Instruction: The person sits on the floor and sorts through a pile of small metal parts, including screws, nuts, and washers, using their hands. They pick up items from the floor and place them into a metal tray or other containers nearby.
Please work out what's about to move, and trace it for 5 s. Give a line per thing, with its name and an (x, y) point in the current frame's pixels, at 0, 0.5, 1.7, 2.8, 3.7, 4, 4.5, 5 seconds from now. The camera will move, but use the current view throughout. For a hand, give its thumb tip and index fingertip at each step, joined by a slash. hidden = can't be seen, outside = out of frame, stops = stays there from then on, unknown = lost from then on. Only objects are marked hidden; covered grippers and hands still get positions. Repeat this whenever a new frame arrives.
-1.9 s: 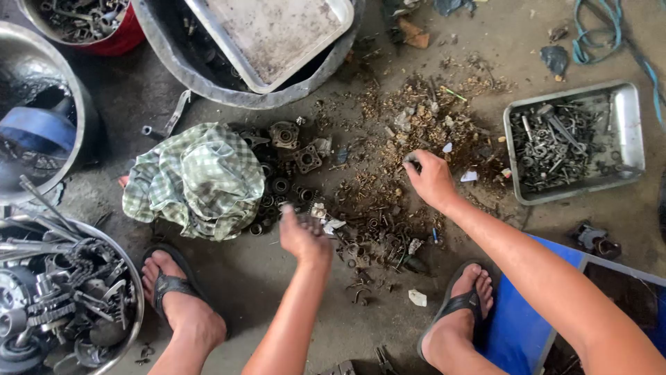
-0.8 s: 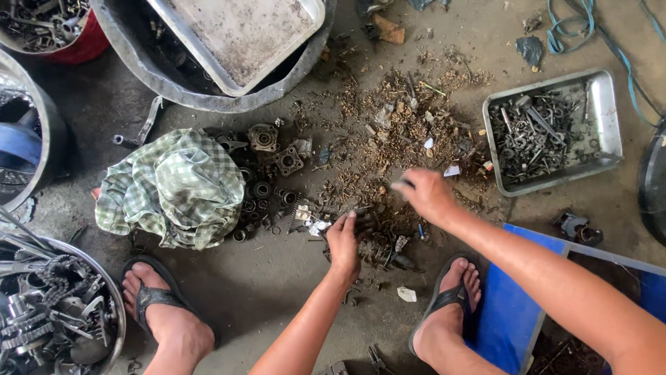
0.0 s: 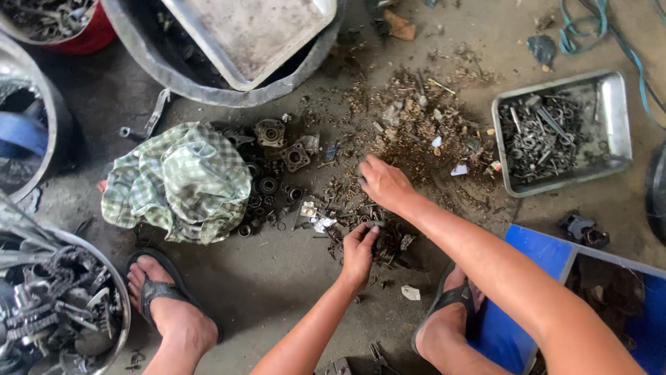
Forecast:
handful of small dark nuts, bolts and washers: (373, 233) (369, 228) (364, 231) (359, 223) (357, 216) stops
left hand: (379, 230)/(382, 228) (366, 217)/(372, 217) (365, 225)/(371, 235) (356, 213)/(363, 219) (347, 200)/(358, 207) (349, 197)/(358, 219) (345, 199)/(355, 215) (352, 201)/(362, 216)
right hand: (362, 180)/(363, 174) (401, 180)/(402, 178) (360, 194)/(351, 180) (381, 197)/(387, 192) (359, 211)/(364, 204) (333, 161)/(325, 147) (359, 115)/(376, 116) (321, 121)/(320, 122)

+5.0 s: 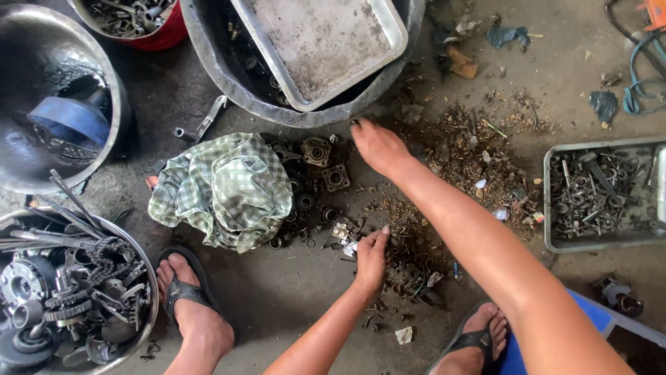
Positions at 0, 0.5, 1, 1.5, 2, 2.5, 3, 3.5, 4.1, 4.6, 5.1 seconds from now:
handful of small dark nuts, bolts and washers: (386, 244) (389, 243) (388, 245) (376, 240) (405, 267) (394, 263) (433, 311) (428, 304) (429, 306) (432, 307) (401, 281)
left hand: (386, 228)/(394, 244) (387, 228)/(395, 245) (386, 229)/(395, 246) (366, 214)/(379, 220) (401, 247)/(406, 269) (392, 246)/(397, 268) (437, 293)/(431, 316) (432, 287)/(429, 309) (435, 290)/(432, 313) (439, 292)/(439, 316) (380, 249)/(419, 255)
right hand: (364, 143)/(362, 143) (360, 144)/(355, 128) (363, 146)/(358, 130) (383, 229)/(381, 222) (365, 177)/(345, 163) (452, 191)/(449, 185) (418, 212)/(423, 203) (424, 220)/(425, 203) (421, 200)/(419, 199) (402, 238)/(407, 236) (419, 232)/(417, 229)

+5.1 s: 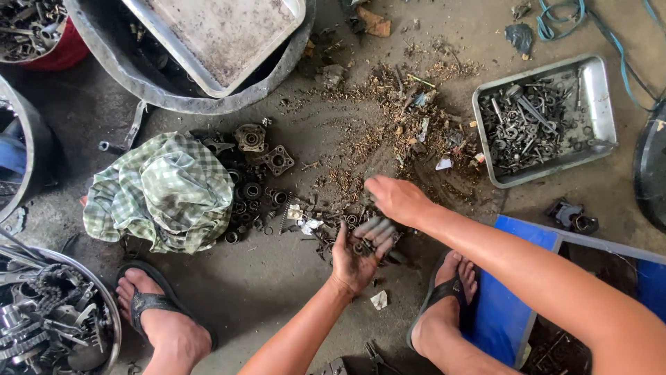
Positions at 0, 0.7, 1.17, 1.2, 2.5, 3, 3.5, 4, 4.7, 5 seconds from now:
handful of small dark nuts, bolts and washers: (363, 246) (337, 180) (321, 207) (321, 207) (329, 210) (314, 206) (322, 209) (337, 221) (402, 193) (472, 156)
left hand: (338, 220)/(376, 218) (348, 163)/(352, 147) (332, 215)/(325, 203) (332, 216)/(326, 205) (333, 217)/(334, 208) (315, 191)/(322, 205) (330, 219)/(325, 211) (340, 232)/(342, 220) (404, 205)/(413, 192) (327, 208)/(325, 196)
right hand: (375, 196)/(374, 194) (403, 212)/(398, 198) (386, 228)/(381, 218) (387, 222)/(381, 213) (378, 195)/(373, 190) (376, 212)/(371, 202) (391, 195)/(394, 213) (395, 192)/(399, 203) (397, 171)/(385, 166) (479, 138)/(476, 138)

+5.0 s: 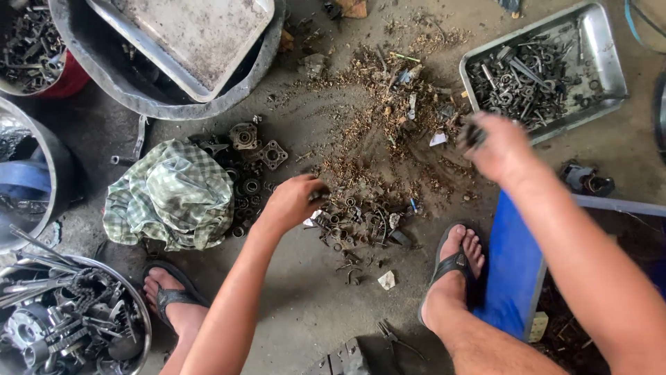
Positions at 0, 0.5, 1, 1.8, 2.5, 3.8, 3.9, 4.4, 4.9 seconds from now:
handful of small dark nuts, bolts and washers: (473, 135) (527, 91) hidden hidden hidden hidden hidden hidden hidden
left hand: (324, 203)/(322, 192) (320, 191)/(320, 183) (332, 198)/(329, 188) (358, 221)/(357, 210) (350, 190)/(345, 186) (361, 218)/(357, 201) (363, 219)/(359, 204) (340, 192)/(339, 183) (329, 202)/(329, 187)
right hand: (479, 116)/(478, 116) (520, 118)/(521, 111) (380, 211)/(372, 209) (392, 218)/(386, 211) (396, 192)/(395, 189) (372, 199)/(373, 197) (375, 201)/(374, 199) (386, 189)/(385, 191) (439, 163)/(441, 165)

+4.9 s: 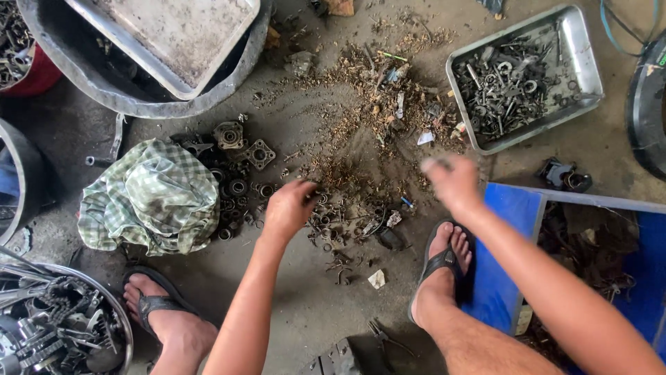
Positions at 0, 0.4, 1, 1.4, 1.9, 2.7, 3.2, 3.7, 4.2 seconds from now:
small flat metal plate with a hole: hidden hidden (394, 206) (385, 196) (393, 196) (418, 194) (416, 193) hidden hidden
left hand: (316, 203)/(316, 188) (361, 201)/(372, 195) (348, 203)/(349, 193) (330, 185)/(326, 179) (358, 192)/(351, 184) (363, 198)/(361, 179) (363, 193)/(358, 180) (362, 190)/(362, 179) (350, 192)/(347, 183)
right hand: (425, 162)/(427, 164) (394, 224)/(393, 201) (393, 187)/(391, 187) (385, 200)/(381, 188) (387, 193)/(387, 184) (421, 168)/(407, 180) (405, 161)/(409, 179) (390, 186)/(394, 194) (378, 201)/(384, 192)

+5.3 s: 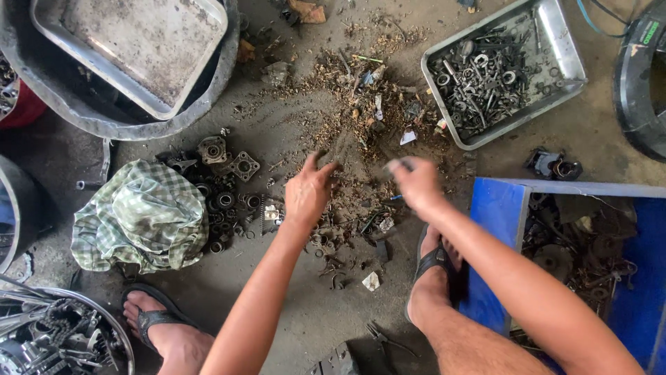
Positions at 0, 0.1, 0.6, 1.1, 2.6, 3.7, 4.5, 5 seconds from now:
small bunch of dark screws and washers: hidden hidden hidden (371, 193) (386, 200) (361, 197) (374, 185) (373, 182)
left hand: (334, 172)/(339, 161) (335, 192)/(335, 191) (345, 203)/(341, 195) (349, 205)/(348, 192) (317, 211)/(323, 207) (336, 205)/(335, 196) (333, 190)/(328, 183) (344, 193)/(335, 181)
right hand: (391, 165)/(391, 170) (428, 140)/(427, 148) (378, 181)/(378, 180) (362, 198)/(360, 197) (377, 205)/(377, 201) (352, 201)/(351, 196) (357, 186)/(354, 180) (356, 184)/(357, 185)

